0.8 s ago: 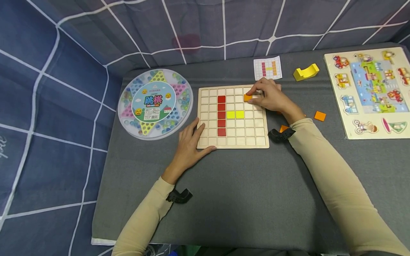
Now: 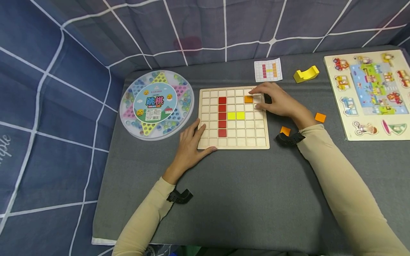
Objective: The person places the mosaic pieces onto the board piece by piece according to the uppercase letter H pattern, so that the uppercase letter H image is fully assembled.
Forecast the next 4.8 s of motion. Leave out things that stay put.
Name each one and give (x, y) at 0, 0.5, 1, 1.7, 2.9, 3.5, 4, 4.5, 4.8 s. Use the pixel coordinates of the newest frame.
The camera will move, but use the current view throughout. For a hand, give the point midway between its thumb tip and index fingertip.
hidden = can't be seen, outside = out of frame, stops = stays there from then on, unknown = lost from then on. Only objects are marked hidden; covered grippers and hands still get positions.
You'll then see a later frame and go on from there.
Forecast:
orange square mosaic tile: hidden (282, 111) (282, 111) (281, 113) (281, 113) (282, 113) (263, 107) (249, 105) (250, 107)
right hand: (253, 99) (281, 109) (286, 114) (285, 113) (285, 113) (285, 112) (267, 107) (251, 105) (251, 106)

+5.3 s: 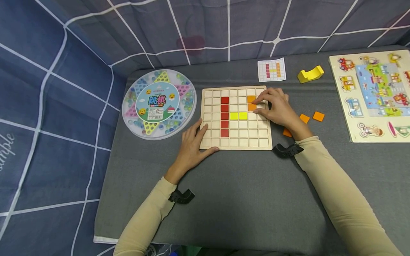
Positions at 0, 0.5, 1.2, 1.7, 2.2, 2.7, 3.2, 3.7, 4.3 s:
orange square mosaic tile: (287, 133) (287, 133) (287, 133) (287, 133) (287, 133) (289, 132) (281, 126) stops
right hand: (254, 107) (253, 106) (254, 107) (278, 112) (285, 130) (288, 136) (280, 129) (282, 126) (282, 125)

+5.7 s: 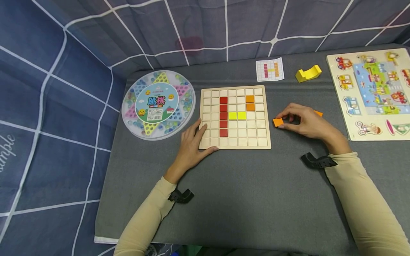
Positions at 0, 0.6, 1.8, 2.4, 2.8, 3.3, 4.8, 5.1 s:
orange square mosaic tile: (278, 122) (254, 112) (251, 114) stops
orange square mosaic tile: (318, 114) (318, 114) (318, 114) (318, 114) (318, 114) hidden (289, 114) (288, 115)
right hand: (279, 123) (255, 114) (250, 116) (250, 116) (257, 113) (291, 115) (288, 114) (287, 115)

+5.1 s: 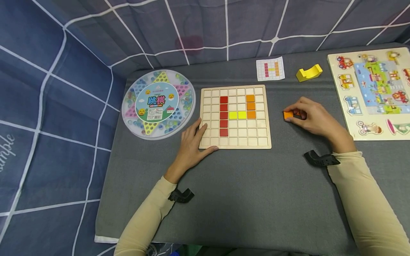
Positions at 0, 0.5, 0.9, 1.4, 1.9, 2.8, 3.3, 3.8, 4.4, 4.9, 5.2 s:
orange square mosaic tile: (288, 114) (288, 115) (289, 115) (287, 114) (268, 115) (251, 123) stops
right hand: (288, 115) (288, 115) (289, 115) (288, 115) (266, 116) (248, 124) (249, 124) unknown

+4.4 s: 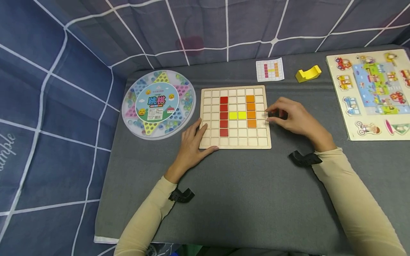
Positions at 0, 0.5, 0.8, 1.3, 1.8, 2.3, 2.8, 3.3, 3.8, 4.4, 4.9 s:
orange square mosaic tile: (299, 112) (299, 112) (300, 112) (278, 115) (279, 113) (279, 114) (255, 125) (253, 131) stops
right hand: (268, 116) (298, 113) (300, 112) (279, 116) (280, 113) (280, 115) (256, 127) (252, 133) stops

